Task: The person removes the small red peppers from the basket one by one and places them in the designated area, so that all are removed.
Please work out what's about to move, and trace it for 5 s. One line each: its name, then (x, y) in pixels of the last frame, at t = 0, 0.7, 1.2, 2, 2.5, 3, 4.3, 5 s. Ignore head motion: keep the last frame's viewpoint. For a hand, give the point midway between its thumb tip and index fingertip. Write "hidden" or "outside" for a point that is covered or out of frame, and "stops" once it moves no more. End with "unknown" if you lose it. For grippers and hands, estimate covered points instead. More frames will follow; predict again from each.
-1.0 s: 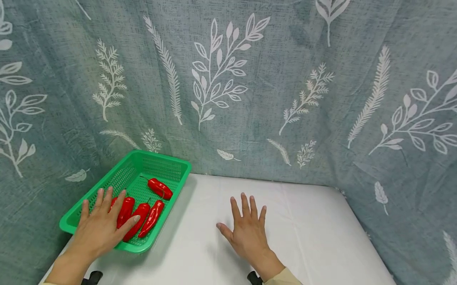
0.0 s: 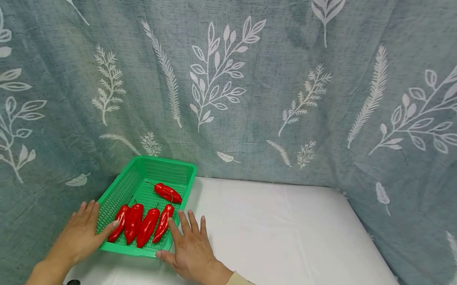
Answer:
green plastic basket: (146, 204) (185, 207) (213, 209) (218, 210) stops
small red pepper: (119, 223) (161, 228) (188, 231) (194, 231) stops
small red pepper: (134, 223) (174, 227) (199, 228) (211, 218) stops
small red pepper: (148, 227) (190, 228) (216, 231) (226, 229) stops
left hand: (117, 209) (166, 227) (195, 230) stops
right hand: (172, 230) (217, 229) (246, 233) (253, 234) (253, 229) (222, 202) (200, 215) (199, 216)

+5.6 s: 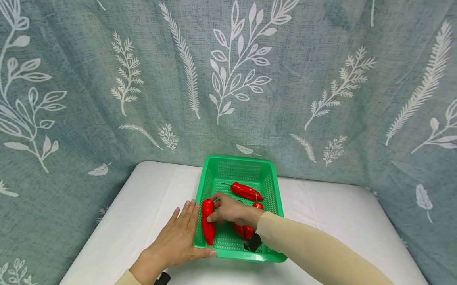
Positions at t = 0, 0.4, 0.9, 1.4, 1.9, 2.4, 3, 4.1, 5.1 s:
small red pepper: (208, 221) (212, 212) (221, 203) (230, 200) (241, 197) (246, 197) (260, 196) (295, 191) (307, 197)
right hand: (214, 209) (216, 198) (224, 189) (233, 185) (243, 183) (248, 183) (260, 181) (294, 176) (305, 183)

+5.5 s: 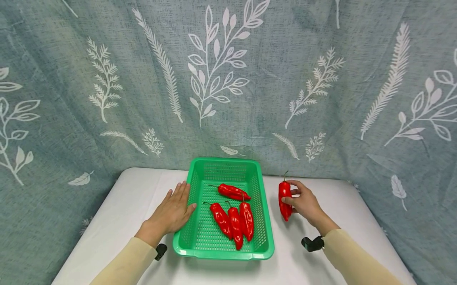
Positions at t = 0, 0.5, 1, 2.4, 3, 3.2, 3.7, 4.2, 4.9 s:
small red pepper: (285, 200) (283, 206) (280, 209) (269, 210) stops
small red pepper: (221, 220) (221, 220) (221, 220) (221, 220) (221, 220) (221, 220) (221, 220) (221, 220) (213, 225)
right hand: (287, 189) (287, 195) (283, 197) (288, 189) (265, 171) (245, 173) (218, 189) (215, 199) (211, 207)

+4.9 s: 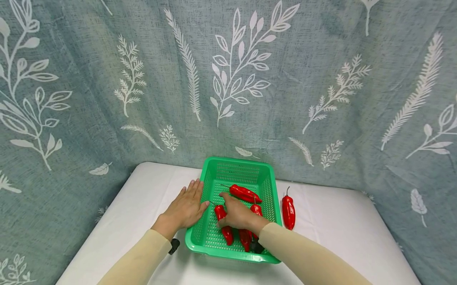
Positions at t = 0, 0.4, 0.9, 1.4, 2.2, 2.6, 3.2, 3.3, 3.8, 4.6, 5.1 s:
small red pepper: (224, 225) (225, 224) (228, 220) (231, 204) (235, 198) (239, 197) (246, 195) (249, 194) (262, 189) (298, 193) (305, 205)
right hand: (223, 207) (224, 210) (225, 209) (231, 192) (238, 185) (242, 184) (250, 182) (252, 181) (266, 177) (302, 179) (308, 194)

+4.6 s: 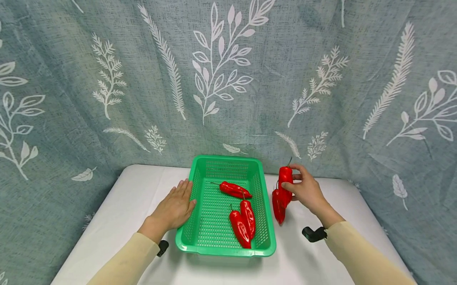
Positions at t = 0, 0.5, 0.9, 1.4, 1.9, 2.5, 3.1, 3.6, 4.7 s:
small red pepper: (286, 186) (294, 197) (293, 202) (292, 204) (291, 204) (290, 205) (287, 203) stops
right hand: (289, 172) (296, 186) (296, 191) (295, 194) (294, 194) (295, 195) (294, 190) (282, 182) (233, 200)

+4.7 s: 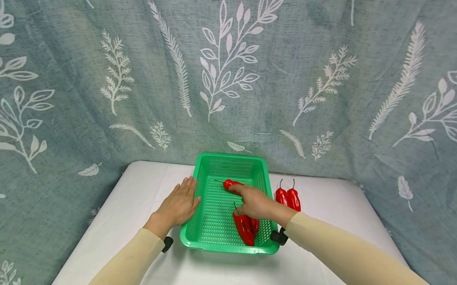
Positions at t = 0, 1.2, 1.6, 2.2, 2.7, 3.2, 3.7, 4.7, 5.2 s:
small red pepper: (243, 228) (237, 232) (236, 233) (232, 230) (228, 207) (229, 200) (241, 191) (267, 184) (282, 184)
right hand: (237, 198) (230, 217) (231, 224) (230, 220) (227, 199) (231, 189) (242, 179) (270, 171) (285, 171)

